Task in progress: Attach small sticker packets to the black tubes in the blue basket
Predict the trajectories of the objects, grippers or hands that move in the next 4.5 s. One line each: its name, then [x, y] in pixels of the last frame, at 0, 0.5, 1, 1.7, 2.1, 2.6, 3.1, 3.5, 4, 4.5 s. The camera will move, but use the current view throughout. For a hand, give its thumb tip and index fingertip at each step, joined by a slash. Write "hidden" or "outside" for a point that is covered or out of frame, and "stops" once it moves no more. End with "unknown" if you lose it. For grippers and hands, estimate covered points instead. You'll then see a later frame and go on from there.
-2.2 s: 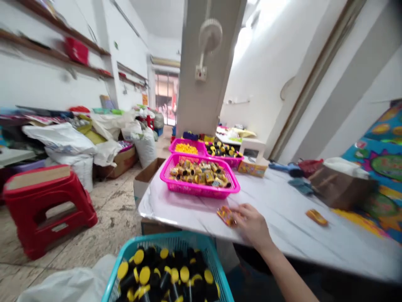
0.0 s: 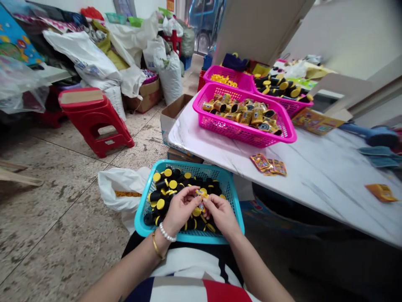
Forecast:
orange printed sticker sleeve: [202, 198] [201, 208] [199, 196] [200, 198] [202, 198] [199, 200] [200, 199] [198, 198] [197, 195] [195, 193]
orange printed sticker sleeve: hidden hidden [215, 199] [242, 163] stops
left hand: [203, 198]/[202, 191] [203, 198]/[200, 198] [200, 195]/[197, 202] [200, 198]/[199, 203] [197, 196]/[197, 199] [197, 196]/[193, 195] [196, 196]/[193, 199] [194, 196]/[192, 198] [194, 195]/[192, 191] [191, 195]/[191, 195]
right hand: [203, 197]/[205, 208] [205, 197]/[210, 210] [218, 187]/[221, 198] [205, 199]/[204, 200] [208, 198]/[207, 204] [205, 203]/[204, 207] [205, 201]/[204, 205] [204, 200]/[203, 204] [203, 200]/[202, 202] [199, 198]/[198, 201]

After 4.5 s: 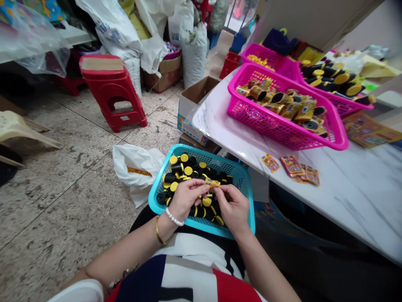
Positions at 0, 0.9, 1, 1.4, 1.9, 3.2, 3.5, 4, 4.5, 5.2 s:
orange printed sticker sleeve: [213, 185] [206, 182] [207, 183] [206, 183] [205, 184] [209, 187] [211, 187] [211, 194] [215, 191] [216, 199]
black tube with yellow cap: hidden hidden [202, 168] [218, 184] [217, 187] [220, 192] [216, 191] [214, 196] [217, 192] [217, 200]
left hand: [210, 186]/[208, 185] [206, 182]/[203, 184] [207, 182]/[205, 183] [206, 182]/[205, 182] [205, 181]/[204, 183] [206, 181]/[204, 181] [204, 178]/[202, 178] [221, 197]/[219, 189] [219, 193]/[217, 186] [216, 188]/[213, 196]
right hand: [216, 190]/[215, 193] [204, 169]/[199, 163] [210, 167]/[203, 163] [225, 184]/[222, 179] [226, 186]/[220, 180] [222, 196]/[224, 190] [222, 200]/[224, 191] [223, 204]/[222, 193] [220, 200]/[222, 190] [220, 202]/[222, 197]

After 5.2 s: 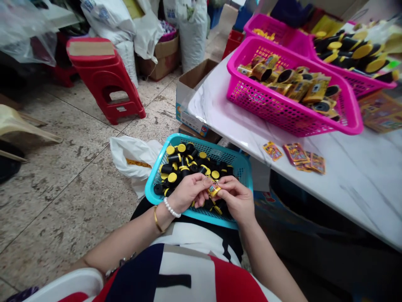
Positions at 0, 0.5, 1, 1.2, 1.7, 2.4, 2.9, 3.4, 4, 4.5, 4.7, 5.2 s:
orange printed sticker sleeve: [213, 189] [206, 189] [230, 164] [366, 73] hidden hidden hidden hidden hidden hidden hidden hidden
orange printed sticker sleeve: [273, 151] [273, 151] [273, 151] [273, 151] [273, 151] [271, 156] [209, 179] [213, 190] [212, 184] [219, 181] [217, 181] [215, 180]
black tube with yellow cap: [214, 190] [206, 189] [230, 164] [366, 73] hidden hidden hidden hidden hidden hidden hidden hidden
left hand: [213, 178]/[210, 186] [209, 175]/[206, 187] [211, 176]/[217, 180] [216, 184]/[217, 185] [223, 207]/[218, 213] [220, 188]/[217, 192] [211, 179]/[210, 176] [204, 172]/[203, 174] [211, 185]/[214, 185] [212, 182]/[211, 180] [211, 181]/[210, 178] [214, 185]/[211, 182]
right hand: [216, 192]/[219, 187] [212, 193]/[211, 189] [239, 174]/[235, 169] [357, 90]/[373, 71] [226, 176]/[222, 172] [271, 162]/[268, 163] [212, 185]/[211, 179] [225, 177]/[223, 178] [216, 191]/[213, 188] [229, 183]/[227, 189] [226, 180]/[223, 175] [222, 177]/[219, 178]

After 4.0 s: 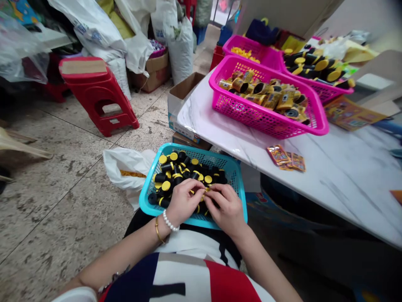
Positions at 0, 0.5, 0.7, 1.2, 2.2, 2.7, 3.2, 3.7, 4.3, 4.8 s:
orange printed sticker sleeve: [206, 190] [212, 186] [211, 186] [210, 185] [206, 190] [208, 196] [186, 167] [190, 169] [192, 169] [189, 173]
black tube with yellow cap: hidden hidden hidden hidden hidden hidden hidden hidden [209, 171] [200, 175]
left hand: [205, 190]/[208, 190] [205, 188]/[205, 185] [204, 186]/[204, 183] [208, 190]/[205, 187] [206, 185]/[204, 190] [208, 189]/[205, 192] [183, 164]/[181, 165] [189, 170]/[186, 169] [191, 168]/[186, 168] [190, 170]/[187, 172]
right hand: [210, 196]/[207, 193] [222, 187]/[221, 193] [220, 184]/[216, 180] [215, 181]/[213, 183] [212, 190]/[211, 192] [212, 181]/[211, 187] [190, 184]/[188, 177] [205, 188]/[201, 184] [213, 174]/[211, 166] [202, 178]/[201, 171]

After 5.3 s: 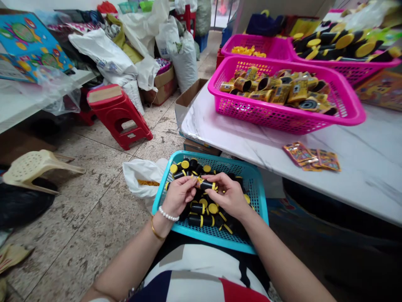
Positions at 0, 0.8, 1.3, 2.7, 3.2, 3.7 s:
orange printed sticker sleeve: [199, 182] [202, 183] [202, 185] [357, 55] hidden hidden
orange printed sticker sleeve: [299, 154] [299, 154] [299, 154] [299, 154] [295, 152] [209, 184]
black tube with yellow cap: [207, 185] [204, 183] [204, 185] [357, 55] hidden hidden
left hand: [198, 178]/[198, 183] [205, 185]/[205, 178] [204, 186]/[206, 180] [216, 198]/[216, 196] [215, 197]/[215, 195] [210, 186]/[211, 186]
right hand: [208, 189]/[209, 182] [209, 191]/[208, 177] [208, 193]/[210, 183] [353, 75]/[362, 53] [298, 151]/[297, 152] [213, 191]/[209, 191]

